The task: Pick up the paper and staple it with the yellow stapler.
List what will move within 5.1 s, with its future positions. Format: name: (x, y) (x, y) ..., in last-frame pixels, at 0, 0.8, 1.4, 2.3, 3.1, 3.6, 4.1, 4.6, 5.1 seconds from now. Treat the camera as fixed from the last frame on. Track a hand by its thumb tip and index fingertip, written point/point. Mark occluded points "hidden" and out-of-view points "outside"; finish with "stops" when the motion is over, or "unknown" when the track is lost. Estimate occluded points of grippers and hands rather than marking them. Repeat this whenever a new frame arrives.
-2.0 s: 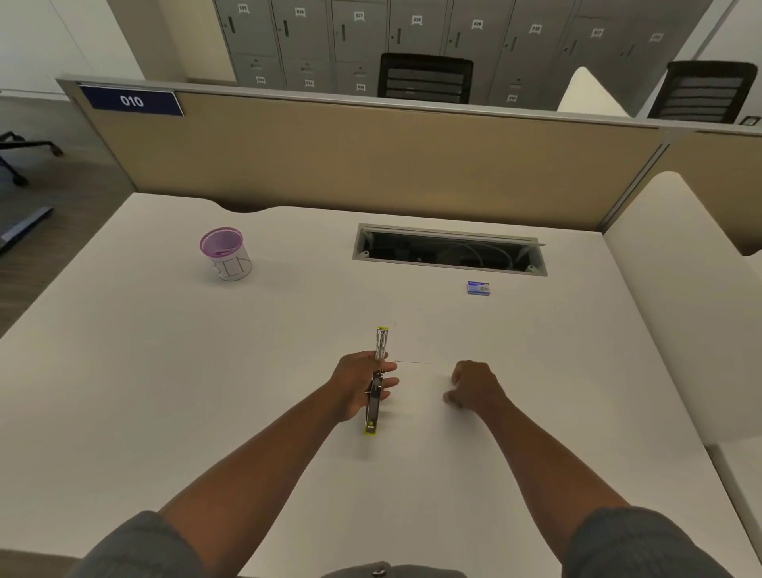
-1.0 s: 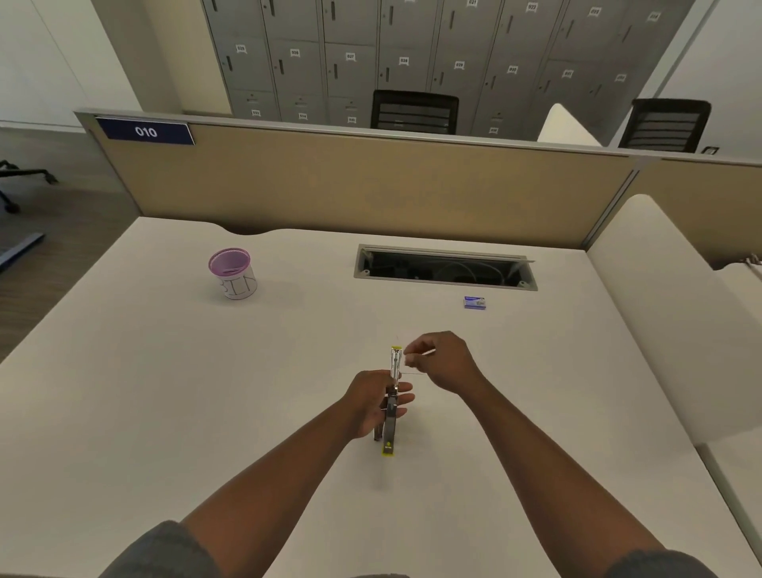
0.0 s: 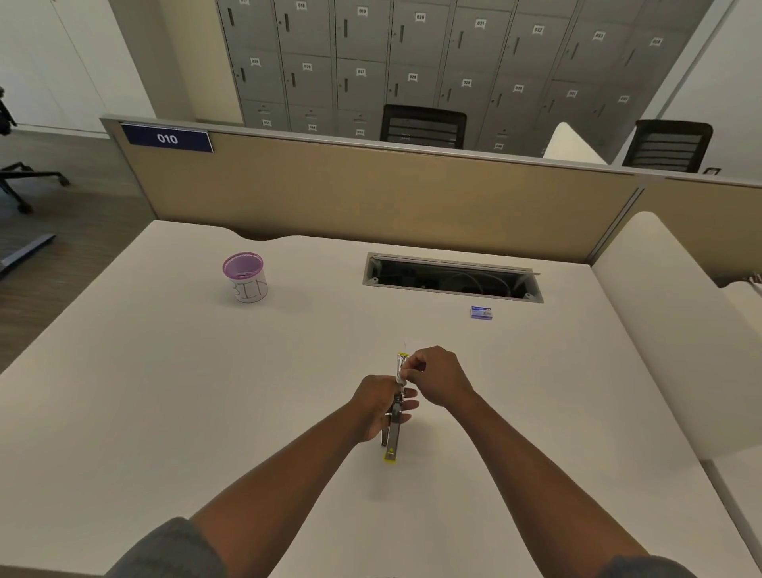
yellow stapler: (396, 408) (398, 411) (400, 412) (404, 410) (400, 404) (399, 407) (387, 383) (384, 386) (405, 378)
left hand: (403, 385)/(411, 386) (404, 389)/(414, 391) (407, 395)/(421, 398) (405, 394)/(423, 391) (399, 388)/(413, 386) (398, 394)/(415, 388) (385, 366)/(386, 361) (376, 369)/(377, 365) (397, 378)/(398, 376)
right hand: (408, 374)/(404, 379) (410, 374)/(407, 378) (405, 389)/(412, 364) (414, 359)/(412, 363) (409, 380)/(406, 386) (406, 377)/(401, 378) (392, 412)/(406, 397) (402, 415)/(406, 398) (417, 354)/(435, 350)

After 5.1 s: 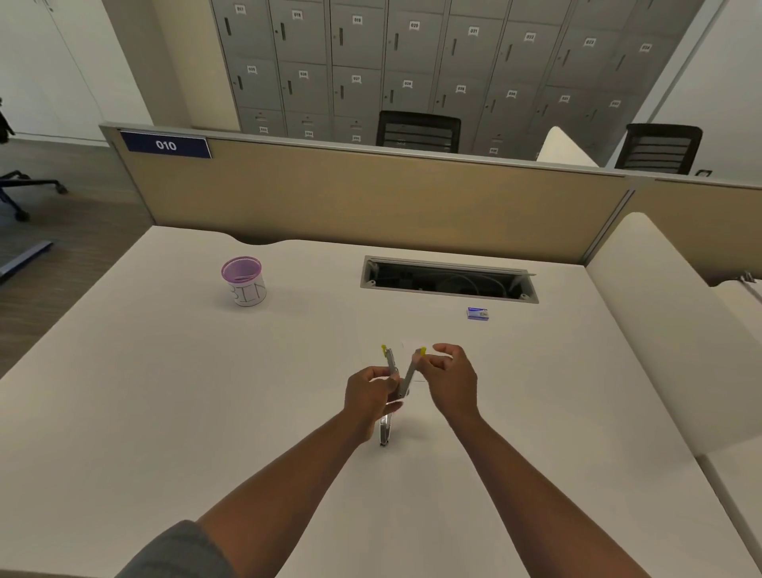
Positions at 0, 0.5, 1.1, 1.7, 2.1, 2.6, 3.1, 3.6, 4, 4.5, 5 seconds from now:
yellow stapler: (402, 377) (404, 361) (407, 365) (442, 384) (447, 392) (451, 409) stops
small white paper: (404, 359) (404, 359) (404, 359) (404, 359) (404, 359) (404, 359) (417, 368) (417, 351) (413, 356) (413, 366) (410, 378)
left hand: (395, 378)/(396, 375) (404, 391)/(399, 379) (392, 378)/(398, 358) (395, 372)/(396, 363) (410, 362)/(402, 340) (413, 368)/(408, 346) (406, 363)/(406, 352) (403, 353)/(401, 349) (396, 335)/(401, 350) (403, 359)/(402, 350) (393, 367)/(404, 361)
right hand: (414, 353)/(431, 349) (390, 368)/(404, 347) (413, 374)/(408, 361) (442, 390)/(448, 379) (444, 394)/(459, 385) (440, 363)/(446, 357) (425, 355)/(435, 349) (429, 347)/(429, 345) (435, 356)/(425, 349) (423, 348)/(417, 345) (420, 365)/(416, 365)

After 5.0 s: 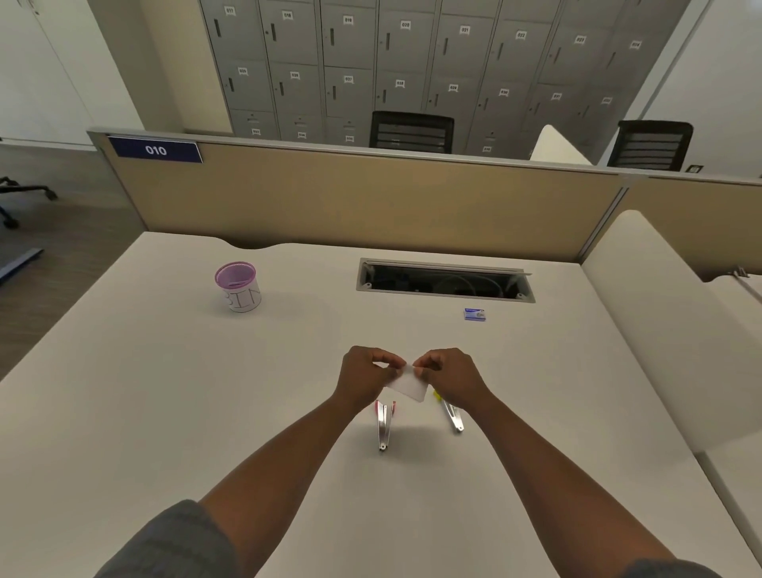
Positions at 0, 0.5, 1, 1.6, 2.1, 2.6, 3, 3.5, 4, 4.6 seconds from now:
yellow stapler: (451, 414) (451, 414) (451, 414) (444, 391) (427, 378) (414, 387) stops
small white paper: (408, 383) (406, 368) (399, 366) (392, 365) (389, 357) (389, 364) (392, 370) (395, 372) (401, 367) (399, 365)
left hand: (392, 372)/(402, 366) (396, 370)/(395, 364) (385, 372)/(391, 364) (382, 374)/(383, 362) (384, 370)/(385, 352) (373, 372)/(388, 354) (376, 376)/(394, 358) (378, 374)/(398, 358) (388, 372)/(378, 354) (385, 374)/(382, 373)
right hand: (418, 370)/(414, 369) (416, 361)/(416, 369) (457, 386)/(455, 390) (441, 398)/(453, 394) (415, 383)/(421, 383) (409, 370)/(401, 385) (404, 373)/(399, 388) (403, 375)/(399, 388) (406, 371)/(401, 384) (402, 365)/(398, 382)

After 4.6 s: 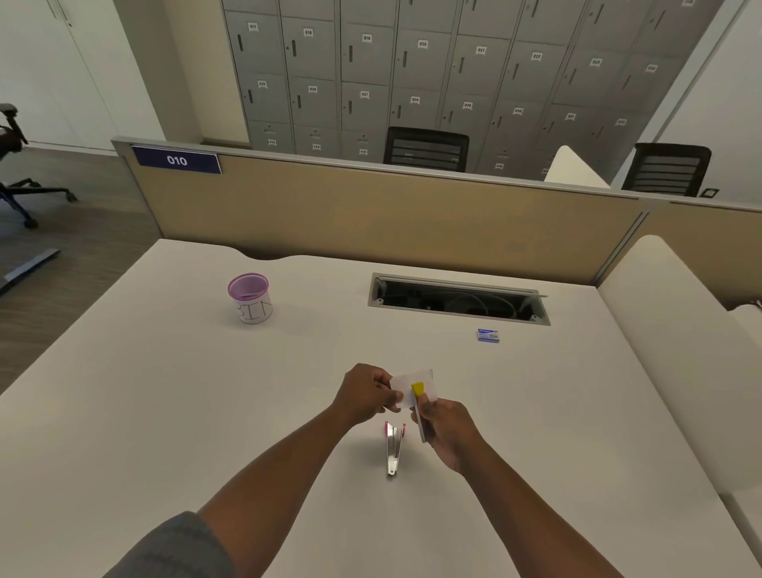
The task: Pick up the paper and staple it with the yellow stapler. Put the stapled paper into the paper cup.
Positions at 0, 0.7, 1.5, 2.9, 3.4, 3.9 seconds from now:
yellow stapler: (421, 410) (427, 408) (443, 438) (446, 451) stops
small white paper: (412, 389) (411, 380) (398, 382) (425, 373) (421, 373) (432, 369)
left hand: (397, 397)/(394, 395) (397, 391)/(393, 386) (383, 391)/(379, 388) (403, 361)/(411, 364) (398, 352)/(409, 370) (408, 373)/(415, 366)
right hand: (416, 388)/(410, 406) (423, 390)/(415, 402) (435, 433)/(462, 435) (439, 365)/(433, 354) (442, 371)/(435, 365) (458, 381)/(437, 367)

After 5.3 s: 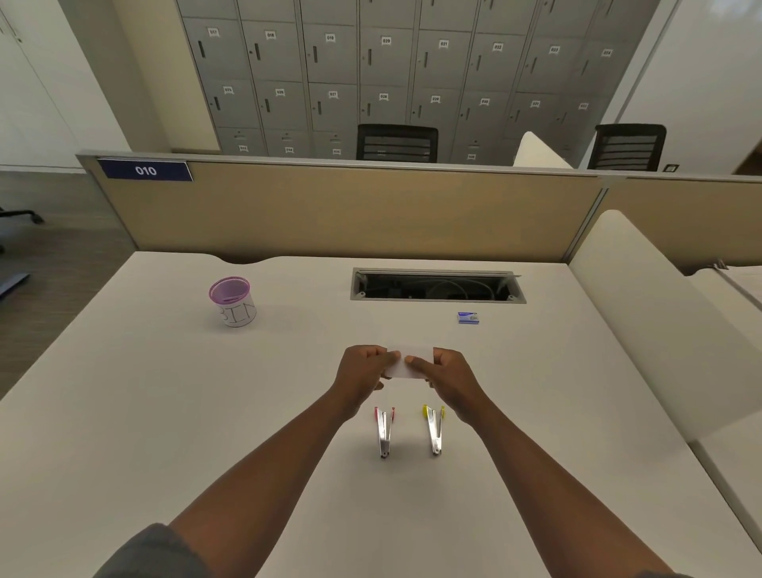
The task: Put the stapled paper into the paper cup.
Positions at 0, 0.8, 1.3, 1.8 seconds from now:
small white paper: (408, 362) (403, 357) (389, 355) (333, 334)
left hand: (395, 353)/(395, 366) (397, 350)/(396, 357) (372, 349)/(376, 363) (300, 379)/(295, 361)
right hand: (409, 356)/(414, 368) (407, 351)/(405, 365) (405, 347)/(404, 356) (339, 315)/(339, 317)

